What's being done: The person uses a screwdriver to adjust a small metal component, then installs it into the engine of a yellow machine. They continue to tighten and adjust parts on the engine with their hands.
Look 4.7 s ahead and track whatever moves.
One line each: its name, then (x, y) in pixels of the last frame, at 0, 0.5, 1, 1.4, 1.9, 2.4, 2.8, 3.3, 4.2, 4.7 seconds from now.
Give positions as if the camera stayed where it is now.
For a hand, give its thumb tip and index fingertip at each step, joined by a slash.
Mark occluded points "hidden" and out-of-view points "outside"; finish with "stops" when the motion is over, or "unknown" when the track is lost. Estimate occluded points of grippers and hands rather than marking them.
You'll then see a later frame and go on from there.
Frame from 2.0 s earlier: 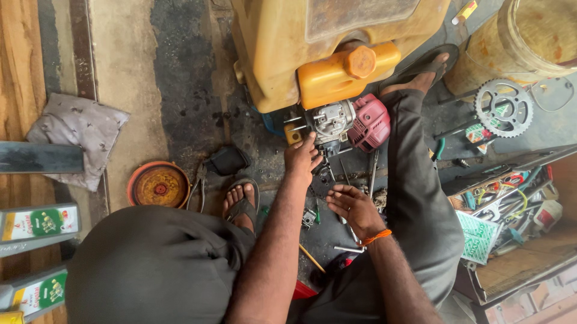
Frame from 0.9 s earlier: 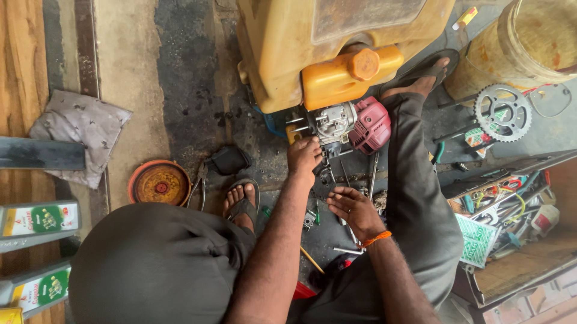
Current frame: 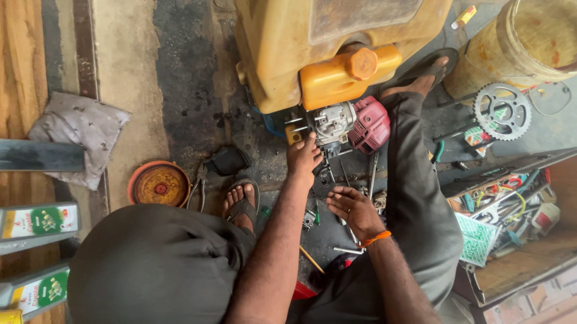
small metal bolt: hidden (337, 198) (337, 197) (334, 195) (334, 195) (338, 190) (368, 185) (352, 164) (324, 127) (322, 130)
left hand: (314, 131)/(315, 138) (317, 133)/(318, 134) (316, 133)/(314, 140) (317, 135)/(319, 138) (316, 136)/(317, 138) (333, 156)/(331, 166) (371, 188)/(363, 187) (354, 171)/(346, 175) (324, 122)/(325, 125) (322, 122)/(321, 125)
right hand: (340, 194)/(335, 189) (344, 191)/(336, 189) (346, 189)/(336, 189) (355, 179)/(334, 184) (351, 179)/(334, 184) (346, 188)/(343, 183) (358, 189)/(361, 181) (358, 196)/(363, 188) (356, 217)/(359, 214) (353, 217)/(355, 212)

